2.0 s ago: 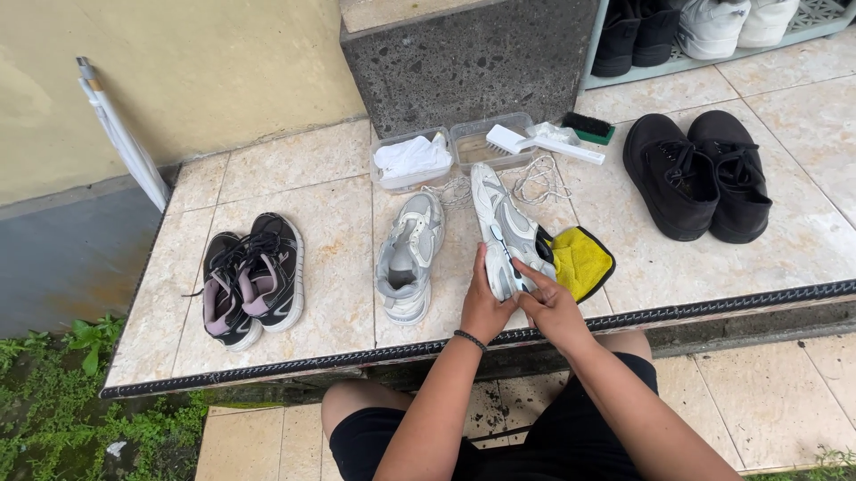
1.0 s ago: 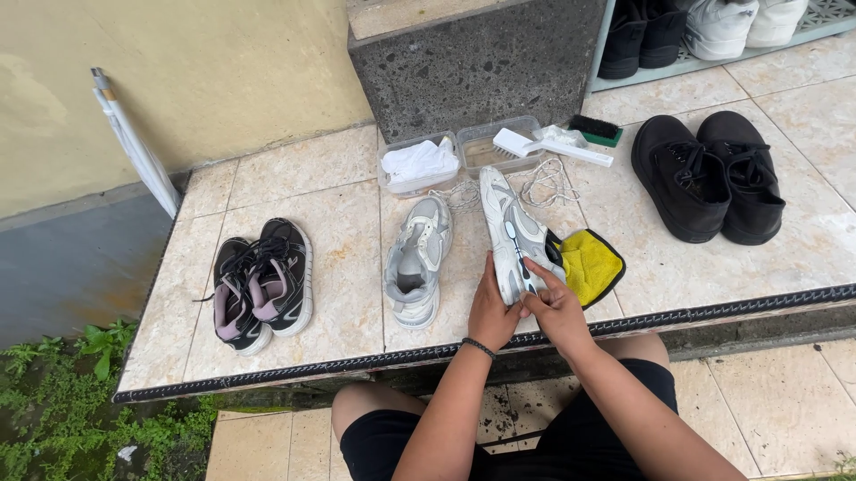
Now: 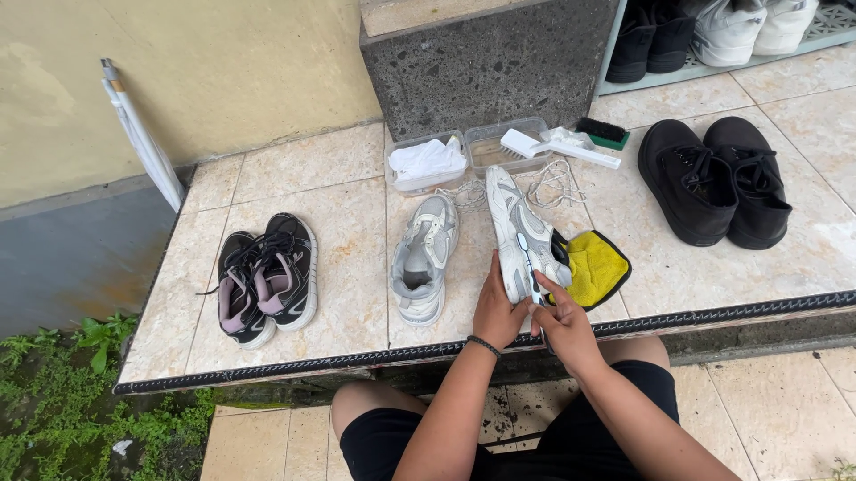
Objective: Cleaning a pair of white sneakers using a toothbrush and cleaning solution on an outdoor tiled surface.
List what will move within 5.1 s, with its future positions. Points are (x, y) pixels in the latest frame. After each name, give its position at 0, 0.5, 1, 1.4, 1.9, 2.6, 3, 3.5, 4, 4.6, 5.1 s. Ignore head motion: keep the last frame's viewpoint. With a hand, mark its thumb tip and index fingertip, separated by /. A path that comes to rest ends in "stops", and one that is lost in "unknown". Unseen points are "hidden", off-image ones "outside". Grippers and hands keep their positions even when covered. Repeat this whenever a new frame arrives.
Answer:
blue and white toothbrush: (534, 281) (530, 295) (531, 303) (528, 296) (527, 288) (529, 308) (530, 301) (525, 303) (523, 294) (521, 300) (519, 293)
right hand: (534, 307)/(536, 272) (533, 324)/(532, 286) (532, 334)/(534, 296) (529, 323)/(530, 287) (530, 312)/(530, 278) (531, 337)/(531, 301) (526, 327)/(531, 290) (525, 330)/(527, 296) (523, 320)/(524, 286) (522, 329)/(524, 294) (520, 318)/(521, 284)

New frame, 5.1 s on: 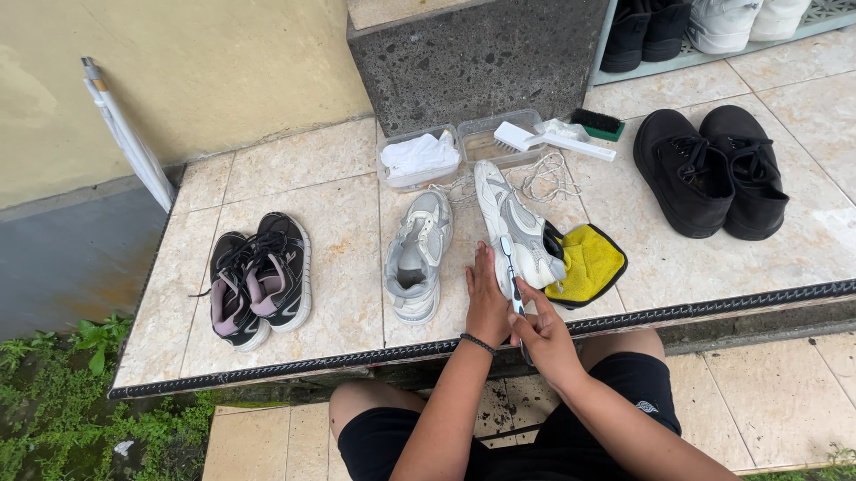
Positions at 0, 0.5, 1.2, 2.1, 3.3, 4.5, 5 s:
blue and white toothbrush: (515, 289) (514, 281) (510, 309) (512, 290) (515, 303) (522, 293) (523, 280)
right hand: (516, 314)/(517, 280) (512, 306)/(516, 272) (510, 340)/(512, 303) (509, 318)/(513, 280) (514, 333)/(516, 300) (524, 325)/(524, 289) (528, 309)/(526, 276)

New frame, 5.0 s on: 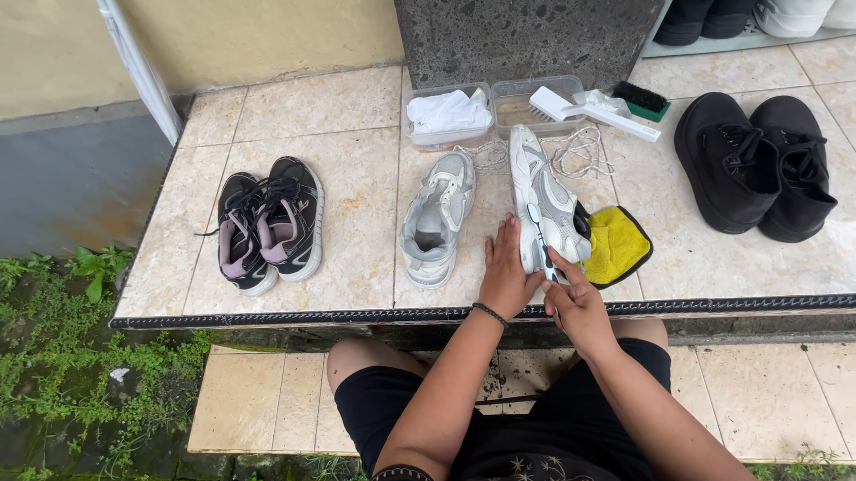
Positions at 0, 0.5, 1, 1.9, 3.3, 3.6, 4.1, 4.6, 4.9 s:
blue and white toothbrush: (546, 254) (549, 231) (546, 172) (537, 179) (538, 177) (541, 158) (540, 167) (544, 145) (544, 134)
right hand: (547, 284)/(549, 251) (556, 262)/(552, 227) (553, 199)/(548, 171) (540, 207)/(538, 180) (546, 208)/(543, 181) (549, 182)/(542, 158) (548, 196)/(545, 170) (553, 161)/(540, 143) (554, 151)/(543, 132)

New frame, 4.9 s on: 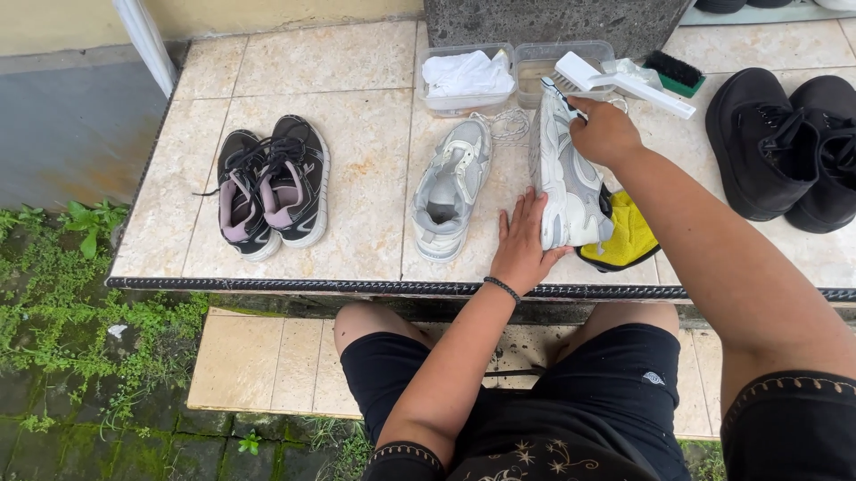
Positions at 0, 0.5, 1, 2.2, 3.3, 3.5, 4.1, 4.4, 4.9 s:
blue and white toothbrush: (571, 104) (574, 110) (578, 112) (578, 151) (578, 151) (577, 167) (584, 173) (584, 170) (587, 189)
right hand: (581, 124)/(570, 102) (589, 129)/(579, 108) (588, 135)/(580, 112) (597, 175)/(579, 149) (592, 147)/(599, 156) (591, 161)/(599, 173) (598, 168)/(600, 177) (598, 164)/(602, 176) (597, 182)/(600, 197)

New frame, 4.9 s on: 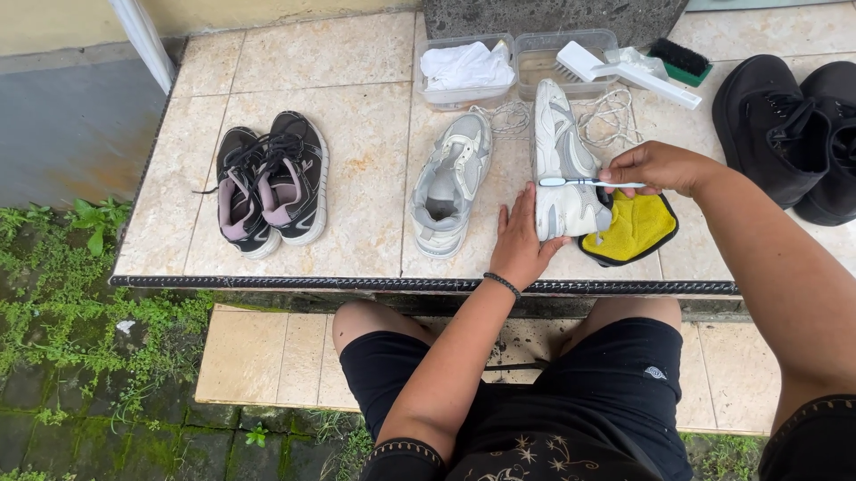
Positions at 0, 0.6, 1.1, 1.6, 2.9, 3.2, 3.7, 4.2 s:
white and grey sneaker: (566, 163) (566, 163) (567, 164) (566, 166) (564, 165) (564, 165) (565, 164) (574, 199)
blue and white toothbrush: (588, 183) (598, 211) (596, 212) (590, 174) (609, 173) (617, 164) (719, 64) (543, 80)
yellow cloth with black trim: (634, 224) (634, 224) (634, 224) (634, 224) (615, 234) (620, 233) (639, 180) (571, 156)
left hand: (569, 237)/(530, 186) (569, 237)/(531, 186) (568, 239)/(530, 188) (570, 240)/(530, 187) (568, 236)/(535, 189) (568, 235)/(537, 188) (567, 236)/(545, 193) (569, 241)/(557, 195)
right hand: (599, 176)/(603, 191) (609, 207)/(615, 217) (610, 206)/(611, 215) (608, 171)/(613, 177) (606, 200)/(605, 202) (610, 190)/(615, 194) (663, 104)/(685, 119) (542, 102)/(561, 92)

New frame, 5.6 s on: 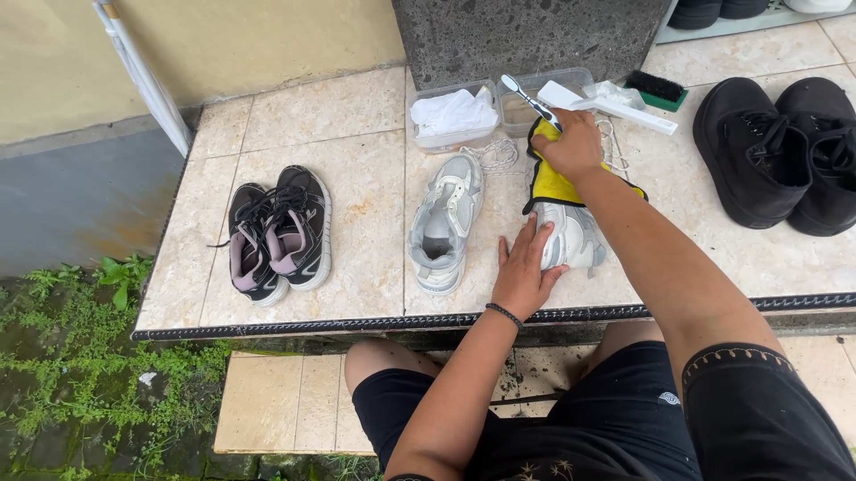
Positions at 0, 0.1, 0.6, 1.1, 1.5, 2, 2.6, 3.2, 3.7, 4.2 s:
blue and white toothbrush: (535, 104) (533, 105) (527, 104) (526, 111) (525, 108) (519, 116) stops

